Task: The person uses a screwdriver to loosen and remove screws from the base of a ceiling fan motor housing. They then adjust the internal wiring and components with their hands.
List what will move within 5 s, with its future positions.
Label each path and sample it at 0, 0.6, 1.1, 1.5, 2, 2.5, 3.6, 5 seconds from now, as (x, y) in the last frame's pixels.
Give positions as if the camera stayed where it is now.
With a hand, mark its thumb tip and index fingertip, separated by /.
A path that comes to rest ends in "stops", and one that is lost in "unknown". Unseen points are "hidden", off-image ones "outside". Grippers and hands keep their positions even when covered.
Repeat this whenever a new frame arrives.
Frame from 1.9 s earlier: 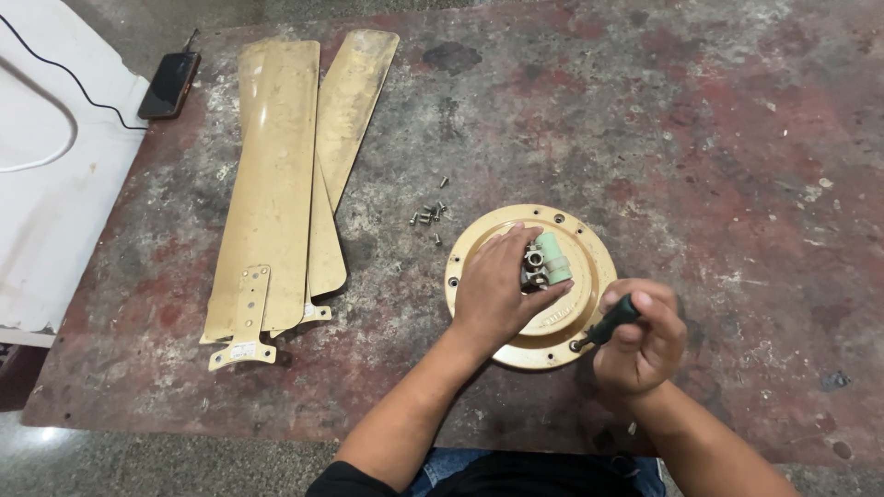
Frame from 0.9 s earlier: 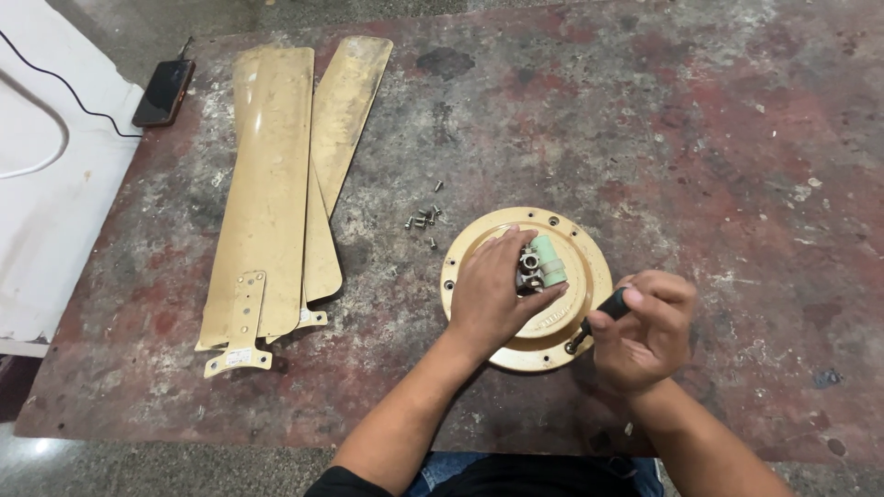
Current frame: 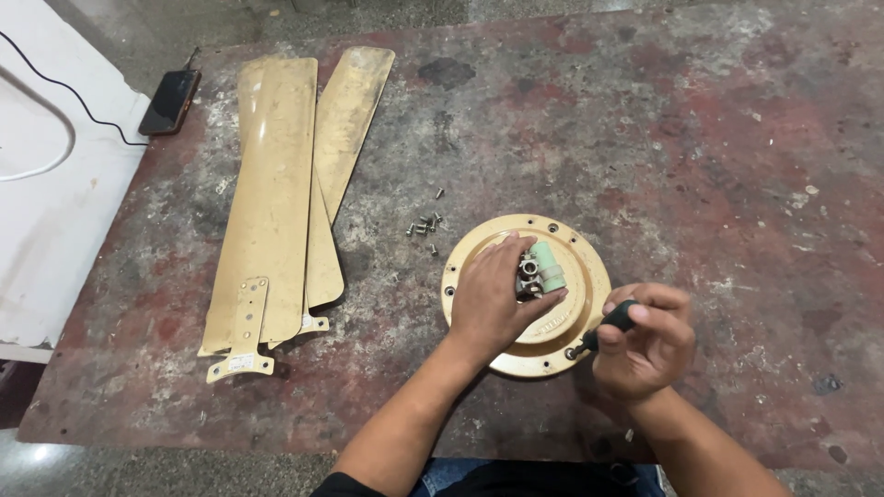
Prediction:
right hand: (603, 334)/(639, 311) (599, 331)/(643, 304) (589, 350)/(643, 318) (594, 330)/(642, 305) (624, 342)/(640, 312) (628, 337)/(642, 305) (624, 348)/(633, 315) (631, 344)/(643, 310)

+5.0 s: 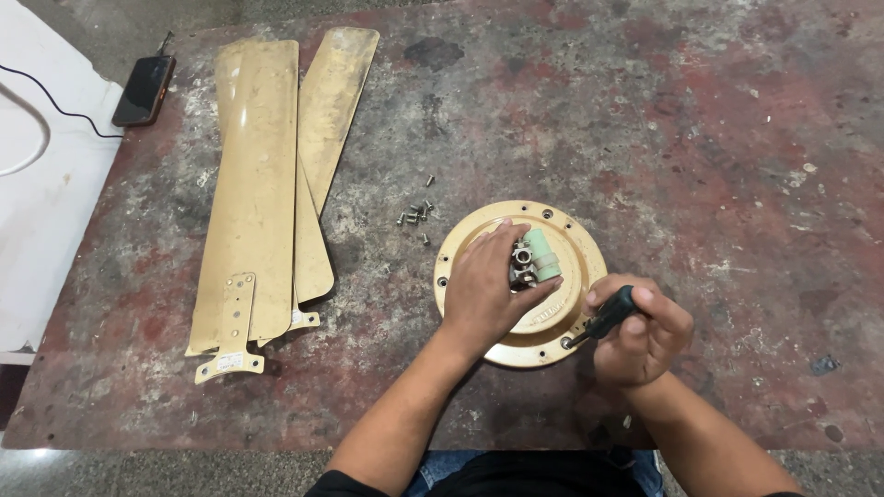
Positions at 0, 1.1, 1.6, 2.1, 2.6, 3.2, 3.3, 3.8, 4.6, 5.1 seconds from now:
dark green-handled screwdriver: (604, 318) (603, 321) (605, 316) (611, 314) (620, 310) (666, 307) (682, 299) (647, 268) (618, 268) (617, 267)
small metal screw: (566, 341) (563, 340) (561, 340) (570, 338) (576, 346) (584, 346) hidden hidden hidden hidden
left hand: (559, 285)/(523, 225) (558, 281)/(523, 224) (557, 282)/(521, 225) (563, 279)/(528, 222) (566, 291)/(529, 231) (595, 353)/(599, 318) (589, 369)/(597, 338) (598, 367)/(580, 351) (600, 366)/(579, 351) (599, 359)/(587, 346)
right hand: (631, 326)/(643, 290) (624, 326)/(649, 268) (644, 316)/(681, 273) (635, 320)/(661, 264) (641, 313)/(674, 259) (713, 293)/(738, 243) (735, 286)/(757, 237) (693, 237)/(681, 209) (651, 234)/(634, 217) (647, 232)/(632, 216)

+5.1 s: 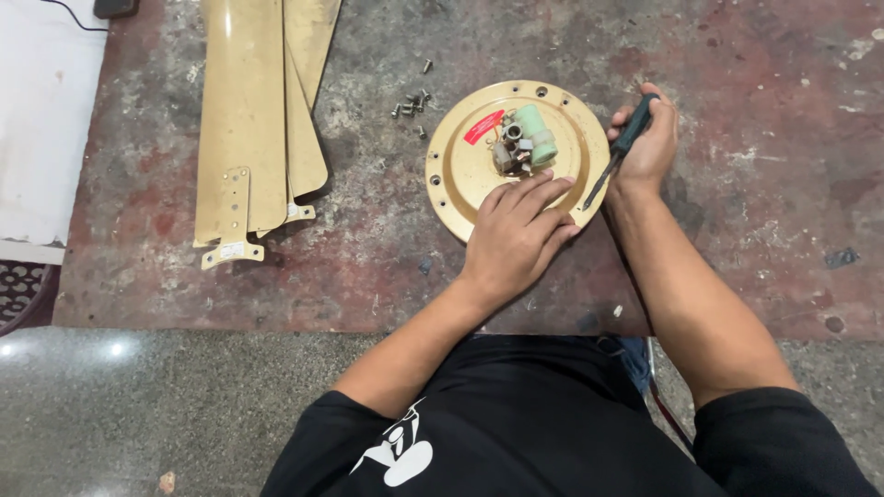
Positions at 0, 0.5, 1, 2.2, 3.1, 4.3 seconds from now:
dark green-handled screwdriver: (622, 145) (626, 143) (624, 146) (662, 92) (634, 106) (608, 127)
left hand: (575, 231)/(564, 218) (522, 208)/(521, 193) (390, 146)/(392, 134) (513, 175)/(507, 103) (519, 200)/(504, 124) (527, 174)/(527, 145)
right hand: (658, 101)/(644, 84) (662, 98)/(646, 84) (659, 101)/(644, 85) (723, 85)/(711, 89) (699, 76)/(693, 79) (651, 83)/(656, 90)

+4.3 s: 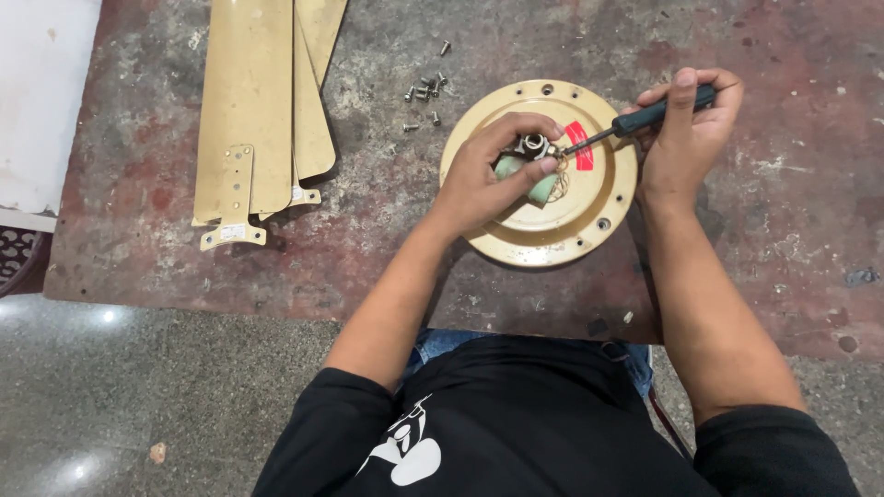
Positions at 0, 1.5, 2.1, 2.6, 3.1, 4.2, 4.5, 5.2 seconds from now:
dark green-handled screwdriver: (635, 121) (630, 163) (612, 149) (569, 146) (566, 143) (576, 147) (571, 147) (568, 150)
left hand: (553, 169)/(554, 138) (544, 163)/(547, 139) (542, 163)/(546, 138) (547, 163)/(538, 133) (539, 167)/(527, 136) (553, 163)/(547, 145) stops
right hand: (687, 77)/(690, 85) (641, 170)/(663, 162) (633, 170)/(624, 168) (546, 159)/(578, 157) (556, 155)/(582, 159) (566, 164)/(581, 167) stops

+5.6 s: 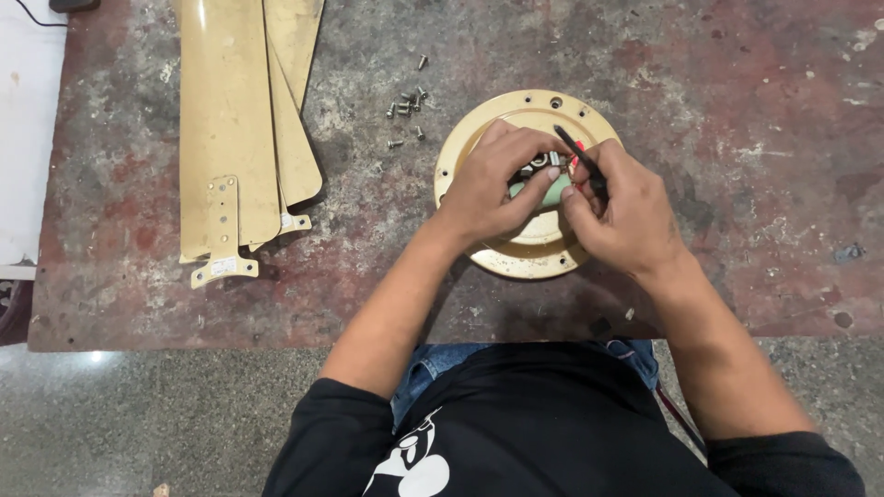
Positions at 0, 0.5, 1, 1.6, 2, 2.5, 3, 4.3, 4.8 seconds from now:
dark green-handled screwdriver: (590, 166) (574, 164) (569, 165) (566, 166) (563, 172) (560, 178) (610, 156) (583, 172) (582, 187)
left hand: (552, 177)/(558, 152) (553, 189)/(546, 162) (551, 181)/(553, 159) (552, 181)/(538, 173) (554, 187)/(562, 167) (552, 189)/(560, 167) (533, 177)/(542, 151) (562, 207)/(540, 154) (545, 213)/(541, 153)
right hand: (569, 190)/(583, 176) (565, 174)/(586, 177) (557, 178)/(585, 181) (564, 184)/(579, 176) (559, 181)/(577, 180) (563, 178)/(577, 179) (585, 158)/(584, 149) (558, 193)/(557, 186) (551, 200)/(562, 198)

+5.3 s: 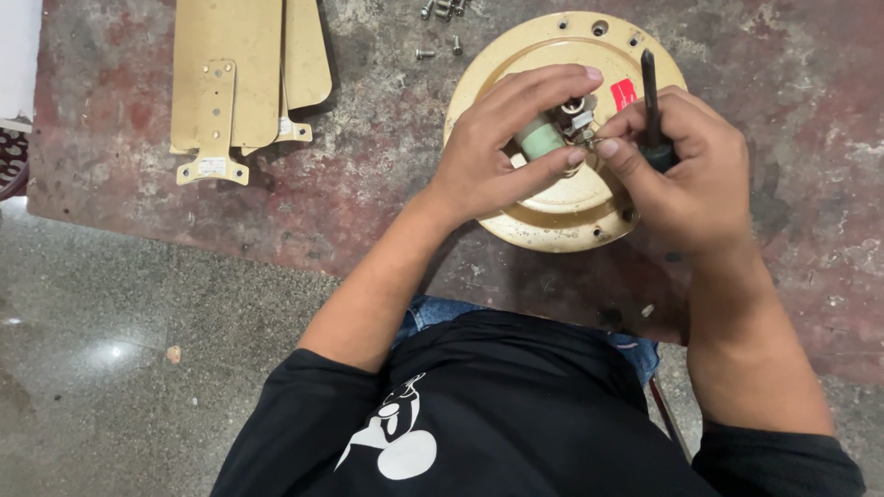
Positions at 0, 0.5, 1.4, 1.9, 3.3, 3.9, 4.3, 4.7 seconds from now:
dark green-handled screwdriver: (653, 131) (642, 143) (642, 138) (640, 137) (762, 107) (784, 115) (813, 90) (693, 99)
left hand: (579, 161)/(586, 84) (576, 167)/(587, 86) (584, 170)/(590, 88) (583, 169)/(588, 88) (599, 117)/(608, 86) (600, 116)/(609, 85) (607, 126)/(609, 93) (607, 119)/(608, 77)
right hand: (603, 143)/(616, 140) (598, 151)/(612, 147) (596, 150)/(611, 153) (605, 143)/(621, 144) (855, 83)/(764, 120) outside/(823, 136) (814, 61)/(779, 104) (660, 97)/(654, 76)

